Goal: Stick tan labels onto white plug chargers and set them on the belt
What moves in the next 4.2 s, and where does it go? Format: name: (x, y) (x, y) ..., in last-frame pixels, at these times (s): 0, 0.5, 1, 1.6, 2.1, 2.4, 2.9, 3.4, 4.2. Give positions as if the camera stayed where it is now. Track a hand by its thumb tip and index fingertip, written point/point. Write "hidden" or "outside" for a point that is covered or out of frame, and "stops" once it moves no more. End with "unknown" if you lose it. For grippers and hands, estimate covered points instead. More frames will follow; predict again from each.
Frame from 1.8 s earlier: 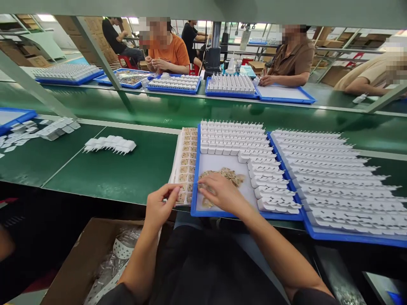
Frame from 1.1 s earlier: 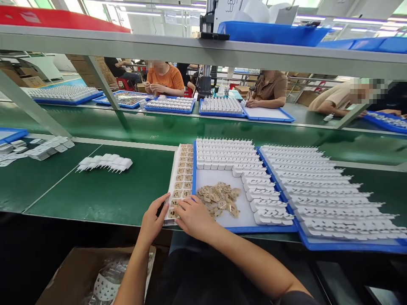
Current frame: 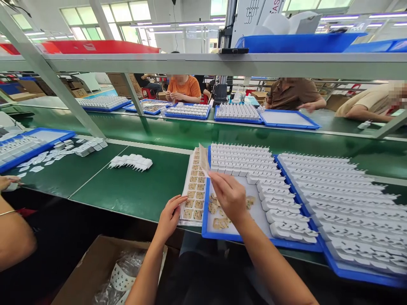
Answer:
white sheet of tan labels: (204, 161) (203, 201) (209, 202) (205, 199) (207, 193) stops
white plug charger: (214, 169) (214, 169) (214, 169) (214, 169) (215, 170) (216, 173) (234, 207) (232, 217) (234, 217)
tan label: hidden hidden hidden (231, 225) (231, 225) (233, 223) (237, 223) (237, 219) (233, 220)
left hand: (180, 205)/(187, 199) (204, 213)/(191, 189) (215, 217)/(201, 192) (210, 212)/(204, 194) (214, 172)/(214, 159) (218, 177)/(212, 170) (228, 216)/(228, 201) (232, 229)/(231, 211) (233, 228)/(232, 211)
right hand: (215, 180)/(207, 173) (207, 258)/(202, 250) (220, 225)/(217, 219) (235, 223)/(234, 224) (236, 222)/(234, 223) (239, 220)/(237, 221) (243, 221)/(242, 221) (245, 216)/(245, 215) (238, 216)/(240, 214)

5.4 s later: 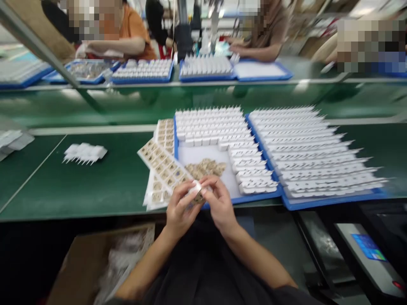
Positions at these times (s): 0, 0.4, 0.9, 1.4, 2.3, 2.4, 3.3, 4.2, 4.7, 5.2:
white plug charger: (197, 192) (199, 197) (191, 190) (153, 188) (104, 157) stops
white plug charger: (189, 141) (189, 141) (189, 141) (189, 141) (189, 141) (189, 141) (189, 141) (196, 179) (199, 190) (201, 193)
tan label: (198, 197) (201, 201) (194, 205) (210, 176) hidden hidden hidden hidden hidden hidden
left hand: (198, 200)/(198, 196) (198, 202)/(198, 193) (192, 196)/(187, 185) (158, 192)/(152, 182) (152, 165)/(150, 158) (175, 190)/(180, 180) (185, 195)/(192, 186) (191, 179)/(189, 164) (201, 197)/(200, 181) (203, 200)/(204, 183)
right hand: (201, 191)/(201, 190) (204, 192)/(202, 190) (203, 205)/(200, 205) (214, 174)/(210, 172) (199, 189)/(196, 190) (193, 197)/(190, 195) (209, 192)/(208, 194) (209, 194)/(208, 194) (210, 193)/(209, 192) (209, 188)/(209, 187)

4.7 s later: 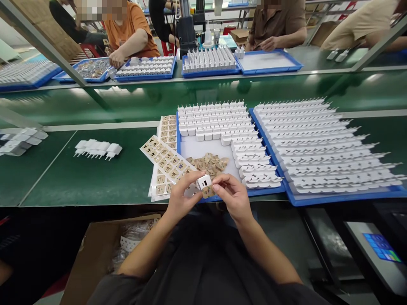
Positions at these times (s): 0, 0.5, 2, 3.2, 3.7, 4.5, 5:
white plug charger: (203, 182) (204, 185) (201, 188) (139, 175) (136, 176) stops
tan label: (208, 191) (207, 186) (204, 189) (217, 168) hidden hidden hidden
left hand: (205, 189)/(204, 173) (207, 192)/(208, 175) (205, 192)/(203, 180) (145, 175)/(141, 167) (188, 184)/(192, 175) (196, 187)/(200, 179) (196, 174)/(199, 172)
right hand: (213, 184)/(213, 184) (213, 180)/(213, 179) (210, 184)/(206, 180) (218, 168)/(215, 164) (203, 184)/(201, 178) (203, 183)/(202, 182) (212, 180)/(212, 181)

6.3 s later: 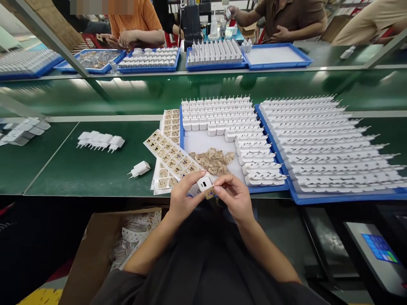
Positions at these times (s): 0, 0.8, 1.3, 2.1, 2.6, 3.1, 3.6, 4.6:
white plug charger: (203, 183) (204, 186) (204, 185) (205, 186) (203, 187) (169, 177) (142, 170) (141, 173)
tan label: (209, 192) (206, 188) (203, 187) (205, 190) (205, 189) (218, 165) hidden hidden
left hand: (209, 190)/(205, 174) (212, 193)/(209, 178) (208, 191)/(208, 178) (211, 190)/(208, 182) (211, 194)/(206, 182) (175, 179)/(167, 171) (149, 169)/(146, 160) (192, 177)/(198, 169)
right hand: (215, 186)/(217, 187) (211, 183)/(213, 183) (207, 183)/(209, 181) (208, 184)/(207, 181) (210, 184)/(207, 183) (219, 164)/(216, 163) (209, 169)/(206, 169) (201, 174)/(200, 171)

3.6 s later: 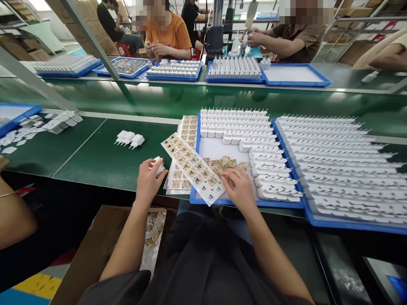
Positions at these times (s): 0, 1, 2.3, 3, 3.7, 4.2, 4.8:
white plug charger: (227, 140) (227, 140) (227, 139) (220, 180) (219, 185) (219, 187) (214, 187)
tan label: hidden hidden (224, 186) (225, 195) (223, 187) (221, 188) (215, 188)
left hand: (165, 169)/(163, 160) (205, 182)/(210, 175) (227, 141)/(231, 133) (219, 190)/(219, 174) (217, 193)/(218, 178) (217, 193)/(219, 179) (214, 194)/(210, 180)
right hand: (223, 177)/(220, 176) (213, 181)/(212, 177) (229, 183)/(228, 185) (231, 189)/(231, 189) (230, 184)/(232, 183) (227, 184)/(228, 183) (232, 181)/(235, 174)

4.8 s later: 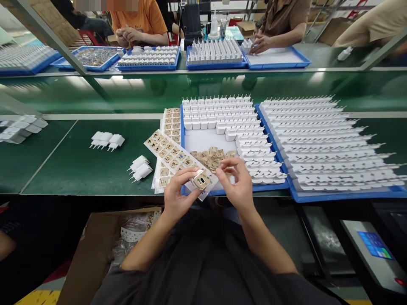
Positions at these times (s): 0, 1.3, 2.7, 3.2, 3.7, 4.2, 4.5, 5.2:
white plug charger: (200, 180) (193, 176) (146, 174) stops
white plug charger: (230, 136) (230, 136) (230, 136) (230, 136) (232, 133) (210, 172) (209, 181) (207, 187)
tan label: (202, 180) (218, 162) hidden hidden hidden hidden hidden hidden
tan label: hidden hidden hidden (210, 177) (215, 177) (215, 189) (213, 191) (208, 189)
left hand: (201, 187)/(196, 174) (196, 183)/(189, 169) (190, 171)/(194, 163) (196, 163)/(200, 160) (233, 137)/(234, 132) (207, 172)/(208, 164) (208, 189)/(210, 173) (210, 193)/(212, 176)
right hand: (217, 171)/(219, 164) (220, 165)/(219, 164) (195, 166)/(194, 165) (216, 172)/(216, 173) (221, 174)/(220, 174) (222, 184)/(223, 184) (219, 184)/(220, 184) (215, 183)/(216, 185)

